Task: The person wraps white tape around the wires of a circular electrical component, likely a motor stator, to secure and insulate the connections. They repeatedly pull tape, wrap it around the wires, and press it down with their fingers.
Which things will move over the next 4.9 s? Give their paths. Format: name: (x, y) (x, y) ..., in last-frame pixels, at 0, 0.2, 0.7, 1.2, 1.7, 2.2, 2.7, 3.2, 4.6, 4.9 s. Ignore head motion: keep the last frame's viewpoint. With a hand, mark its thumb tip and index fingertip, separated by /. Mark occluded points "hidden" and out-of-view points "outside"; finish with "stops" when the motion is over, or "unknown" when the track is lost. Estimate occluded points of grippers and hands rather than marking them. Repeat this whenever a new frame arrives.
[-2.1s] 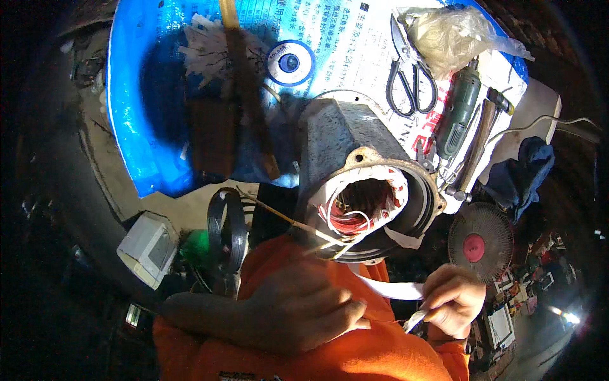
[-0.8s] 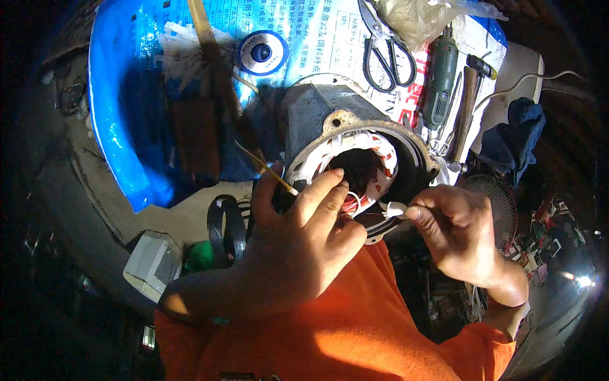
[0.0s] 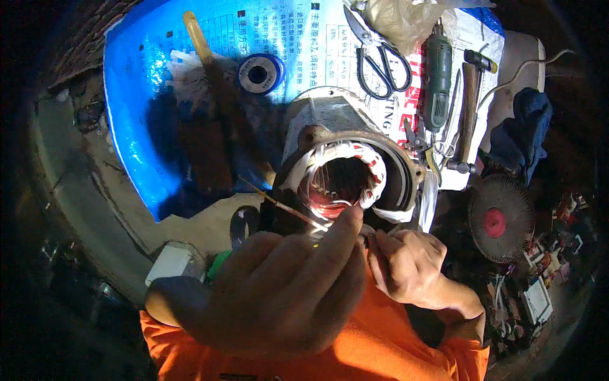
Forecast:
motor stator in grey metal housing: (343, 170) (351, 170) (340, 160) (343, 165) (334, 160) (334, 166) (343, 181) stops
white cloth tape strip: (400, 217) (391, 207) (380, 186) (366, 183) (363, 168) (377, 174) (395, 187) hidden (388, 176) (416, 185)
left hand: (337, 269)/(343, 248) (341, 205)/(337, 196) (329, 178)/(328, 162) (348, 160)/(348, 148) (344, 170)/(349, 153) (353, 180)/(361, 177) (334, 109)/(357, 112) (508, 244)/(535, 250) (345, 154)/(329, 140) (346, 156)/(331, 143)
right hand: (376, 245)/(378, 232) (370, 235)/(375, 234) (367, 228)/(374, 221) (379, 199)/(377, 193) (371, 187)/(378, 169) (380, 181)/(417, 143) (411, 184)/(451, 162) (389, 204)/(388, 193) (418, 225)/(400, 233) (472, 248)/(446, 254)

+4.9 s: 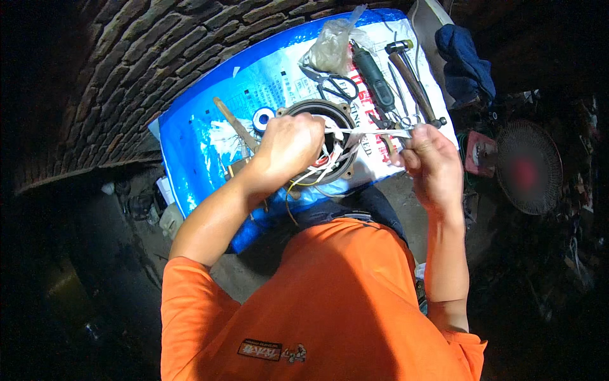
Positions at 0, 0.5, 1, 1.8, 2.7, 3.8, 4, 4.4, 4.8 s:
white cloth tape strip: (373, 132) (401, 150) (369, 149) (331, 134) (314, 137) stops
yellow and white lead wires: (300, 181) (300, 181) (294, 162) (318, 176) (317, 178) (304, 177) (303, 177) (304, 179) (306, 172)
left hand: (320, 132)/(311, 130) (324, 129)/(314, 130) (280, 143)/(283, 129) (304, 178)/(301, 176) (312, 190)/(304, 168) (300, 183)/(306, 189) (296, 180)/(306, 189) (294, 174)/(307, 189) (297, 168)/(293, 177)
right hand: (416, 127)/(406, 148) (465, 153)/(459, 170) (416, 144)/(420, 139) (349, 164)/(342, 155) (348, 156)/(343, 152) (335, 168)/(326, 167) (335, 170)/(321, 168) (333, 173)/(314, 171) (327, 169)/(322, 166)

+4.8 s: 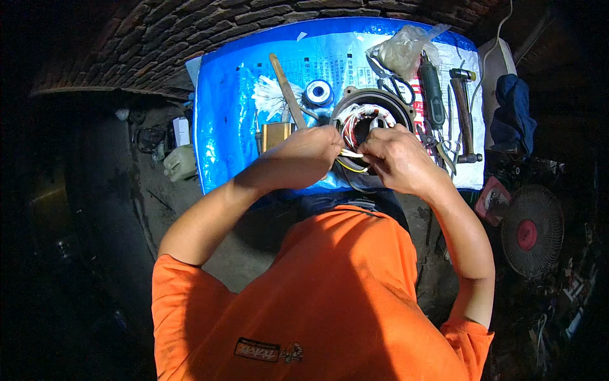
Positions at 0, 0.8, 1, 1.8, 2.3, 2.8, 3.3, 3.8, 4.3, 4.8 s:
yellow and white lead wires: (348, 157) (359, 144) (361, 133) (363, 129) (367, 150) (355, 144) (357, 145) (356, 141) (352, 142) (361, 145)
left hand: (343, 150)/(334, 158) (347, 136)/(340, 143) (347, 131)/(343, 138) (348, 148)/(346, 156) (346, 140)/(346, 151) (354, 141)/(357, 152) (356, 145)/(355, 153) (360, 143)/(361, 151) (346, 147)/(348, 144) (346, 144)/(348, 147)
right hand: (370, 161)/(365, 157) (379, 150)/(381, 147) (385, 133)/(386, 137) (390, 137)/(393, 140) (391, 163)/(390, 153) (374, 157)/(374, 152) (376, 158)/(374, 154) (373, 162)/(366, 148) (370, 157)/(368, 149) (381, 157)/(381, 155)

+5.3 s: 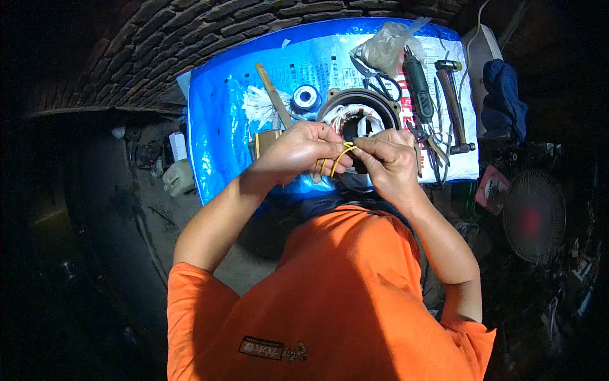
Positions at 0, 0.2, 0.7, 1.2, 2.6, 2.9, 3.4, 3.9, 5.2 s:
left hand: (342, 145)/(344, 149) (339, 149)/(340, 157) (339, 142)/(334, 153) (339, 143)/(332, 148) (347, 154)/(346, 145) (344, 154)/(345, 146) (347, 149)/(345, 144) (339, 147)/(341, 142) (340, 134)/(337, 136)
right hand: (359, 154)/(358, 147) (353, 154)/(353, 148) (362, 157)/(355, 146) (362, 160)/(361, 157) (363, 159)/(362, 156) (358, 160)/(361, 159) (359, 158)/(362, 157) (359, 158)/(362, 159) (354, 159)/(354, 159)

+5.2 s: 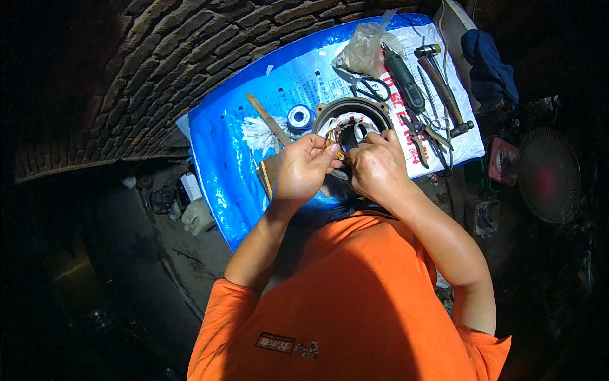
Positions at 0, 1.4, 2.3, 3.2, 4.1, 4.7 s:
yellow and white lead wires: (338, 152) (350, 155) (345, 162) (346, 161) (353, 161) (351, 158)
left hand: (337, 146)/(336, 148) (332, 157)/(334, 147) (333, 153)/(335, 148) (333, 157)/(336, 152) (345, 156)/(346, 153) (346, 153)/(346, 149)
right hand: (357, 166)/(356, 166) (370, 160)/(358, 150) (355, 157)/(355, 152) (363, 160)/(364, 156) stops

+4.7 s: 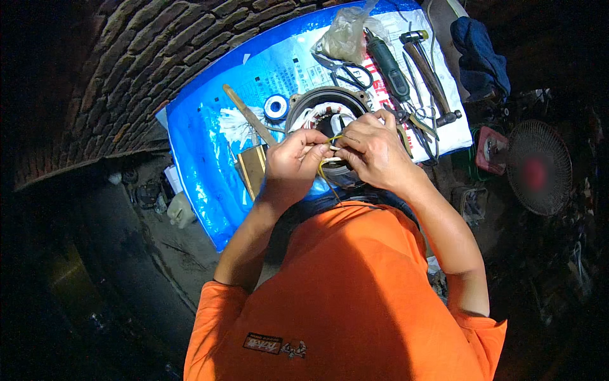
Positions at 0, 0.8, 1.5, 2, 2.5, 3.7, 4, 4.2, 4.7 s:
yellow and white lead wires: (329, 150) (333, 151) (333, 151) (333, 149) (326, 144) (315, 149) (318, 149) (317, 148) (313, 154)
left hand: (323, 146)/(323, 141) (330, 151)/(329, 140) (327, 149)/(327, 144) (330, 149)/(328, 144) (324, 145)/(321, 139) (319, 149)/(315, 145) (322, 151)/(316, 145) (321, 152)/(317, 142) (305, 148)/(305, 150)

